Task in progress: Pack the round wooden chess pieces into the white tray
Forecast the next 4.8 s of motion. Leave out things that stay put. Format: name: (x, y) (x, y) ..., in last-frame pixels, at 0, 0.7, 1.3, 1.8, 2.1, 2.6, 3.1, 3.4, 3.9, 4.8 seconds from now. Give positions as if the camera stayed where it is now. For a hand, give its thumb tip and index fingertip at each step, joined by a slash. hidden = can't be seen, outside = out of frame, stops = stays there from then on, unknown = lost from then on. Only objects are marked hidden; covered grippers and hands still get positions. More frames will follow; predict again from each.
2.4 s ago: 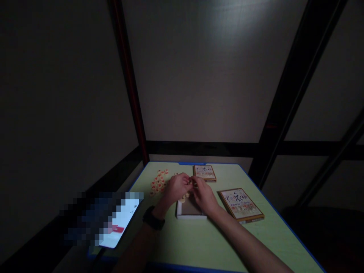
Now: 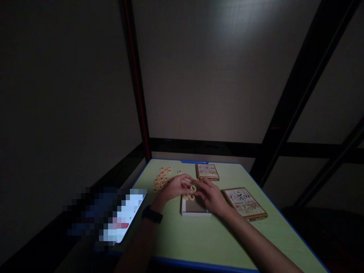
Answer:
round wooden chess piece: (193, 188) (192, 196) (191, 196) (191, 196) (191, 196) (192, 196) (192, 196) (192, 196) (192, 196) hidden
round wooden chess piece: hidden hidden hidden hidden hidden hidden (179, 175) (180, 174) (182, 170) (191, 184)
left hand: (195, 195)/(193, 182) (186, 203)/(191, 187) (186, 201)/(191, 189) (186, 201)/(192, 191) (187, 201)/(191, 191) (165, 172)/(169, 170) (164, 175)/(167, 171) (164, 175)/(167, 171) (178, 170)/(180, 171) (194, 177)/(191, 183)
right hand: (196, 192)/(191, 183) (194, 201)/(189, 193) (197, 200)/(188, 193) (196, 200)/(187, 193) (196, 200)/(188, 193) (194, 182)/(189, 180) (184, 177)/(181, 179) (179, 177)/(176, 179) (184, 174)/(180, 167) (193, 186)/(189, 182)

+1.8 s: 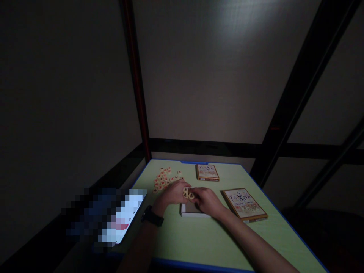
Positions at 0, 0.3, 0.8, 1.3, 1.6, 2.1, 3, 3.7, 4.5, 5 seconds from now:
round wooden chess piece: hidden hidden hidden (178, 176) (180, 174) (182, 171) (191, 184) (188, 192) (185, 202) (185, 200)
round wooden chess piece: hidden hidden hidden hidden hidden (177, 176) hidden hidden hidden (186, 189)
left hand: (186, 201)/(192, 191) (186, 202)/(191, 191) (165, 172)/(169, 171) (164, 176)/(167, 171) (164, 175)/(167, 172) (178, 170)/(180, 171) (193, 177)/(190, 184) (181, 172)/(183, 179) (186, 181)/(187, 187) (184, 183)/(187, 188)
right hand: (196, 200)/(187, 194) (196, 200)/(187, 193) (194, 182)/(189, 180) (184, 178)/(181, 180) (179, 178)/(176, 179) (183, 174)/(180, 168) (192, 186)/(189, 182) (189, 208)/(184, 209) (186, 208)/(186, 203) (188, 205)/(185, 197)

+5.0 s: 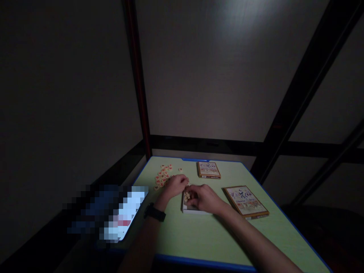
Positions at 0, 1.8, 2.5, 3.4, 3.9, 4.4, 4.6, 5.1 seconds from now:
round wooden chess piece: (187, 186) (194, 195) (187, 199) stops
left hand: (186, 180)/(188, 185) (188, 199)/(194, 182) (173, 192)/(174, 189) (151, 191)/(157, 186) (156, 189)/(161, 187) (160, 192)/(165, 190) (164, 186)/(169, 183) (165, 177)/(168, 174)
right hand: (190, 202)/(187, 194) (200, 196)/(197, 191) (203, 180)/(198, 180) stops

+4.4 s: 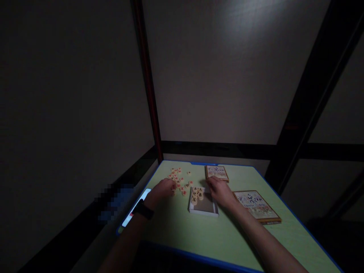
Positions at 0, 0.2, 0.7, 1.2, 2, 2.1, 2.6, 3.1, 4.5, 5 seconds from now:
round wooden chess piece: hidden hidden hidden hidden (184, 175) (190, 176) (205, 180) (204, 204) (200, 202) (200, 203)
round wooden chess piece: hidden hidden hidden hidden hidden hidden (193, 174) (196, 180) stops
left hand: (170, 193)/(174, 191) (174, 188)/(178, 185) (174, 179)/(177, 177) (177, 182)/(179, 180) (185, 178)/(185, 176) (192, 178)/(191, 175) (196, 177)/(194, 173) (196, 183)/(198, 181) (194, 185)/(198, 180) (196, 188)/(200, 180)
right hand: (211, 186)/(205, 186) (211, 186)/(206, 186) (212, 186)/(206, 185) (212, 186)/(206, 186) (206, 185)/(202, 181) (202, 186)/(199, 177) (207, 184)/(202, 178) (212, 207)/(204, 209) (208, 201)/(202, 201) (209, 199)/(205, 200)

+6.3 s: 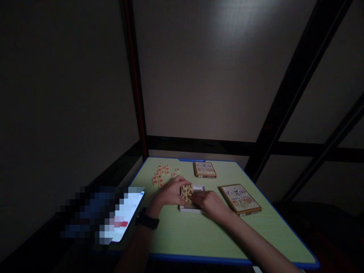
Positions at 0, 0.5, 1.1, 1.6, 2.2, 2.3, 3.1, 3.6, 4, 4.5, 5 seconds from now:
round wooden chess piece: hidden hidden hidden hidden hidden hidden hidden (191, 174) (195, 187) (204, 188) (196, 195)
left hand: (185, 206)/(192, 187) (189, 206)/(193, 187) (187, 201)/(191, 182) (155, 174)/(158, 175) (157, 177)/(160, 176) (158, 174)/(158, 175) (160, 167)/(161, 165) (192, 174)/(192, 171) (195, 190)/(194, 185) (186, 201)/(184, 197) (192, 208)/(188, 195)
right hand: (198, 203)/(190, 202) (195, 201)/(192, 201) (194, 200)/(192, 199) (200, 192)/(200, 196) (200, 193)/(200, 198) (200, 193)/(199, 198) (200, 194)/(200, 200) (202, 191)/(201, 177) (201, 191)/(195, 184) (198, 190)/(195, 188) (188, 195)/(193, 203)

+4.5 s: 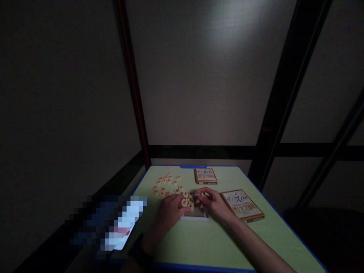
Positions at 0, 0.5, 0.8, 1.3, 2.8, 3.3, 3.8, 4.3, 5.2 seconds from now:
round wooden chess piece: (203, 195) (194, 202) hidden hidden hidden hidden hidden hidden hidden
round wooden chess piece: (185, 202) (188, 204) (192, 211) (193, 213) (192, 211) (187, 216) stops
round wooden chess piece: (178, 178) (178, 178) (178, 178) (178, 178) (178, 178) (178, 178) (178, 178) (177, 175) (198, 207)
left hand: (186, 209)/(184, 205) (192, 216)/(188, 202) (183, 227)/(176, 220) (187, 224)/(183, 224) (187, 228)/(182, 221) (187, 225)/(183, 221) (186, 223)/(179, 217) (177, 193)/(178, 190) (177, 191)/(176, 192)
right hand: (197, 197)/(195, 196) (187, 203)/(193, 211) (198, 209)/(196, 213) (196, 214)/(193, 213) (197, 211)/(194, 209) (193, 212)/(191, 213) (195, 206)/(194, 209) (181, 179)/(176, 176) (201, 207)/(201, 208)

